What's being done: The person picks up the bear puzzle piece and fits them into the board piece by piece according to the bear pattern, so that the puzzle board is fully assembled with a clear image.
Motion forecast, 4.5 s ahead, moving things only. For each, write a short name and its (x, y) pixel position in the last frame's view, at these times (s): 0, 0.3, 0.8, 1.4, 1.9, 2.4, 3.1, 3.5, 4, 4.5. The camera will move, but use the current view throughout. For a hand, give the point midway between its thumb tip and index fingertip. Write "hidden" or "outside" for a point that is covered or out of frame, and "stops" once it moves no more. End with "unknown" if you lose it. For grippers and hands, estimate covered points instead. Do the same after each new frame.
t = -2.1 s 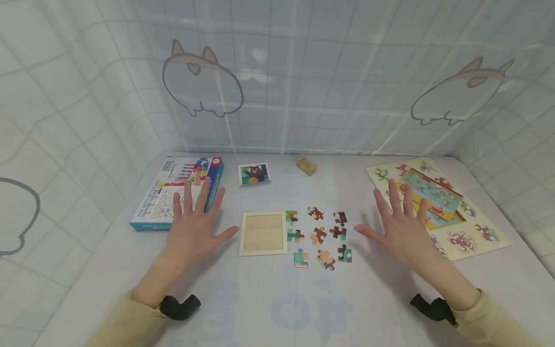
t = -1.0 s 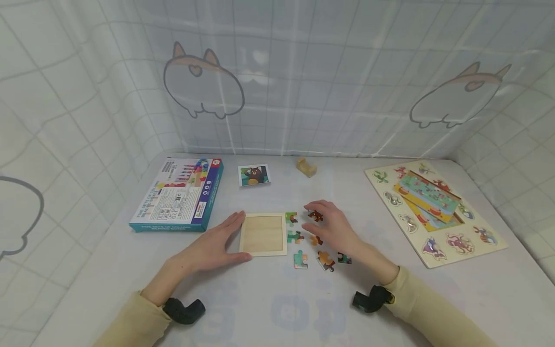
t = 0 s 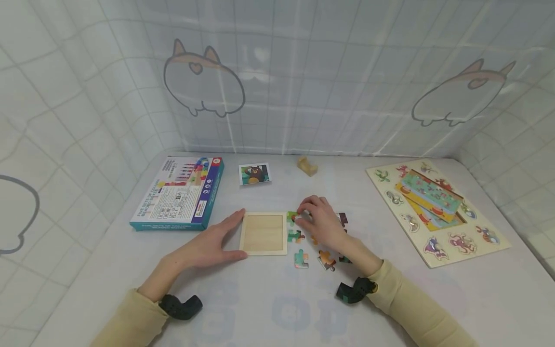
light green corner puzzle piece: (293, 217) (293, 216) (293, 214) (281, 215) (270, 218) (259, 221) stops
right hand: (289, 219) (291, 218) (290, 217) (278, 216) (266, 219) (256, 220) (250, 224) stops

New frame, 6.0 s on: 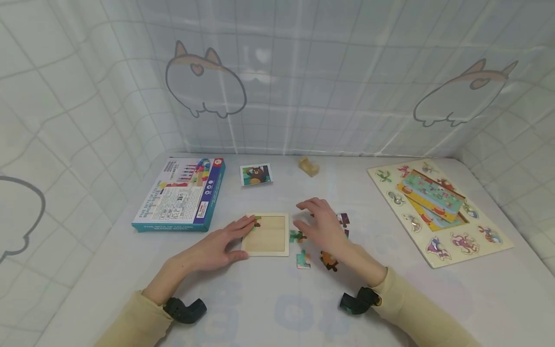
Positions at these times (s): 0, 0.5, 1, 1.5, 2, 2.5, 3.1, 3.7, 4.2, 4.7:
brown bear face puzzle piece: (318, 214) (318, 214) (318, 213) (318, 213) (317, 213) (317, 212) (317, 211) (316, 212) (301, 213) (282, 215)
right hand: (288, 216) (313, 214) (313, 218) (314, 219) (314, 218) (315, 217) (314, 213) (313, 214) (297, 217) (277, 217)

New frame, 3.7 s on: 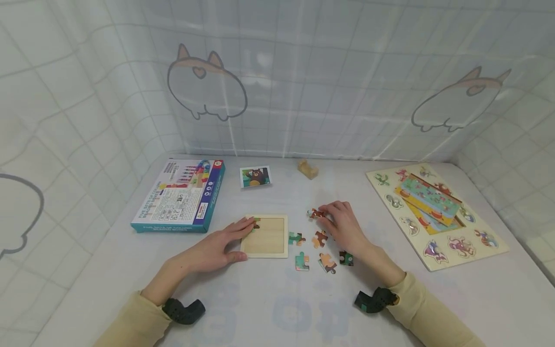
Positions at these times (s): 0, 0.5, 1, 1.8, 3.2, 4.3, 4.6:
brown bear face puzzle piece: (315, 214) (300, 215) (281, 216) (267, 220) stops
right hand: (312, 216) (296, 219) (276, 219) (262, 221) stops

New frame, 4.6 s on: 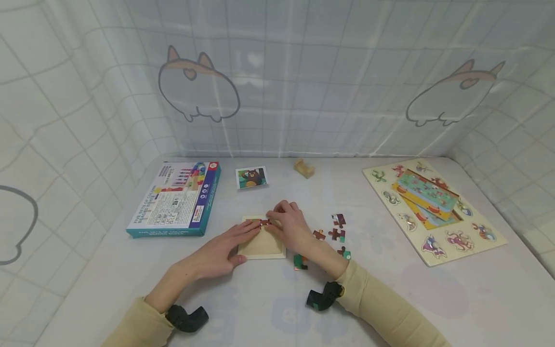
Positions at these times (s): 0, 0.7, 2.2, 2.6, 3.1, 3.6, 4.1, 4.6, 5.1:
dark brown corner puzzle piece: (338, 220) (338, 220) (338, 220) (338, 220) (337, 219) (338, 219) (333, 217) (303, 220) (280, 221)
right hand: (257, 223) (257, 224) (332, 218) (334, 219) (334, 220) (334, 221) (329, 218) (298, 220) (272, 222)

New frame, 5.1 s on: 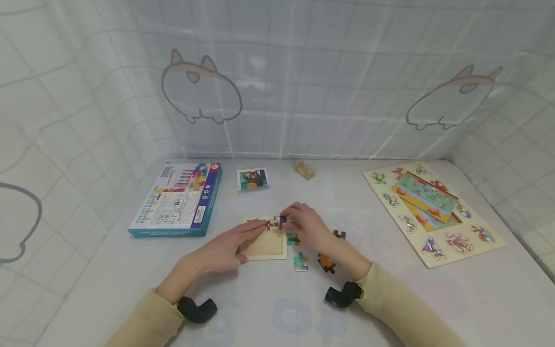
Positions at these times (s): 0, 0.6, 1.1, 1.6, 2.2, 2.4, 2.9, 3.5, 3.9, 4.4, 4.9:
left hand: (249, 243) (250, 242) (260, 243) (264, 244) stops
right hand: (273, 223) (269, 226) (268, 226) (268, 227) (269, 227) (269, 227) (269, 226) (282, 225) (290, 237) (290, 243) (291, 243)

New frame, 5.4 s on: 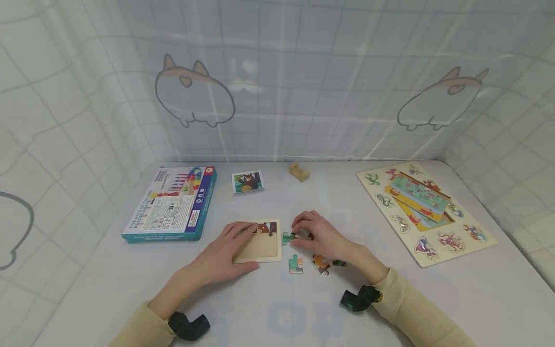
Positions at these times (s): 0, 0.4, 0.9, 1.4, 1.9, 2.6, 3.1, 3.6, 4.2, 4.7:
teal and green edge puzzle piece: (289, 237) (282, 237) (256, 236) (250, 238) (247, 239) (249, 238) (249, 237) hidden hidden hidden
right hand: (285, 242) (278, 240) (253, 239) (248, 241) (245, 242) (244, 241) (244, 242) (256, 229) (258, 229) (264, 224)

